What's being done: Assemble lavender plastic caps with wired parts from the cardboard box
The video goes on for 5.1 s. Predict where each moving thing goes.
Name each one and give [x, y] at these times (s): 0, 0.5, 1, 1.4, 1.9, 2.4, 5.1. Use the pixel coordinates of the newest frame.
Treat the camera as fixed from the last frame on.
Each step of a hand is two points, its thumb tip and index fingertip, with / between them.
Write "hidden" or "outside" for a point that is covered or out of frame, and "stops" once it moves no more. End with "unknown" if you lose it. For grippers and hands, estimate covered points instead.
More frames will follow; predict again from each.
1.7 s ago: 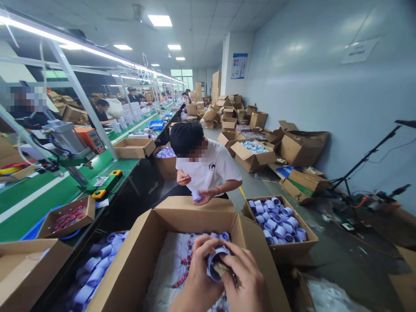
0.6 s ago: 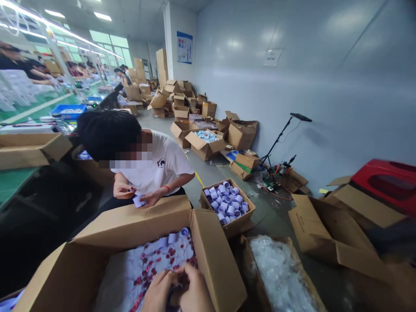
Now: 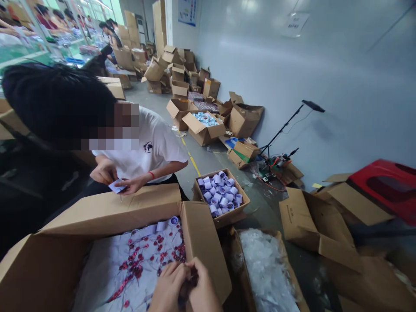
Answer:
lavender plastic cap: [189, 283] [221, 207] hidden hidden hidden hidden hidden
lavender plastic cap: hidden hidden hidden [156, 232] [121, 291] outside outside
left hand: [182, 295]/[190, 283] [167, 273]/[169, 265] [133, 286]/[136, 280] [159, 236]/[153, 231] [125, 296]/[122, 282] outside/[131, 286] outside/[104, 286]
right hand: [182, 284]/[181, 278] [222, 207]/[222, 211] [166, 256]/[160, 261] [166, 252]/[164, 250] [162, 252]/[160, 257] [150, 294]/[146, 287] outside

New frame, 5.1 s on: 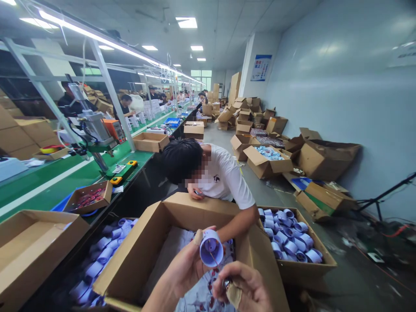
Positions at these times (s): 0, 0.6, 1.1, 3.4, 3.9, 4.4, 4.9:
lavender plastic cap: [211, 250] [220, 253] [224, 252] [219, 250] [276, 256] hidden hidden
small red wired part: [227, 283] [223, 261] hidden hidden hidden hidden hidden
left hand: [203, 230]/[216, 229] [216, 242]/[224, 242] [219, 241]/[225, 241] unknown
right hand: [231, 291]/[220, 277] [223, 265]/[222, 255] [231, 260]/[220, 248] [222, 246]/[217, 241] [279, 256]/[279, 251] [262, 228]/[257, 223] [235, 236]/[231, 228]

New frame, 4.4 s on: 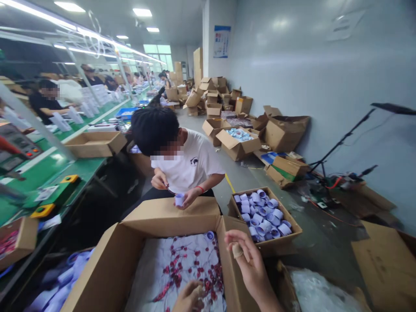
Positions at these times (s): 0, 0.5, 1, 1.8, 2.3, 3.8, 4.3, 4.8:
lavender plastic cap: [211, 236] [211, 236] [211, 236] [211, 236] [211, 236] [182, 257] [160, 287] outside
left hand: [205, 282]/[203, 290] [199, 292]/[216, 282] outside/[201, 302] outside/[189, 278] [188, 304]/outside [178, 273]/[181, 272] [160, 306]/[157, 310] outside
right hand: [233, 246]/[228, 237] [201, 271]/[195, 260] [193, 282]/[192, 254] [180, 305]/[180, 283] outside [212, 269]/[209, 269] [213, 271]/[210, 270] [196, 277]/[195, 276]

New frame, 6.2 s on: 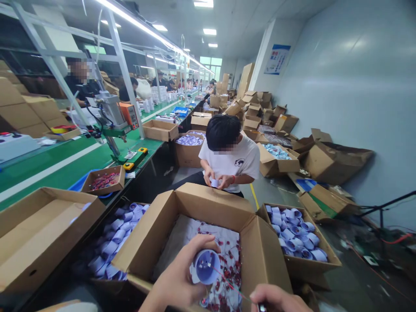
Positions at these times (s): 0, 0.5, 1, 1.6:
lavender plastic cap: [207, 266] [207, 263] [212, 264] [220, 275]
left hand: [200, 289]/[211, 238] [203, 278]/[214, 244] [208, 276]/[221, 246] [220, 298]/[240, 266]

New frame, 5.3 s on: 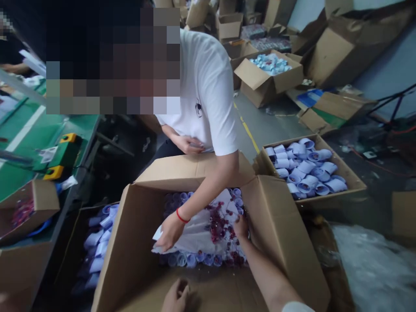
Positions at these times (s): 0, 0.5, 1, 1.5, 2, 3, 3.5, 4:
right hand: [237, 221]/[234, 217] [220, 240]/[215, 227] [216, 239]/[209, 234] [229, 225]/[229, 215] [221, 236]/[222, 226] [229, 235]/[224, 236] [236, 250]/[230, 249] [223, 221]/[223, 224]

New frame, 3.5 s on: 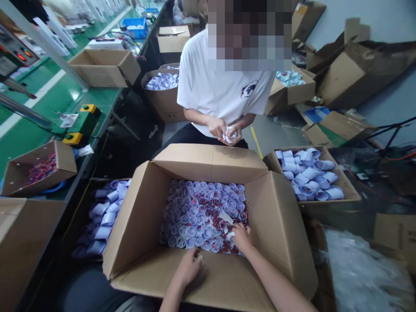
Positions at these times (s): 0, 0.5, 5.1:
right hand: [235, 236]/[229, 235] [224, 211]/[223, 213] [236, 275]/[236, 275]

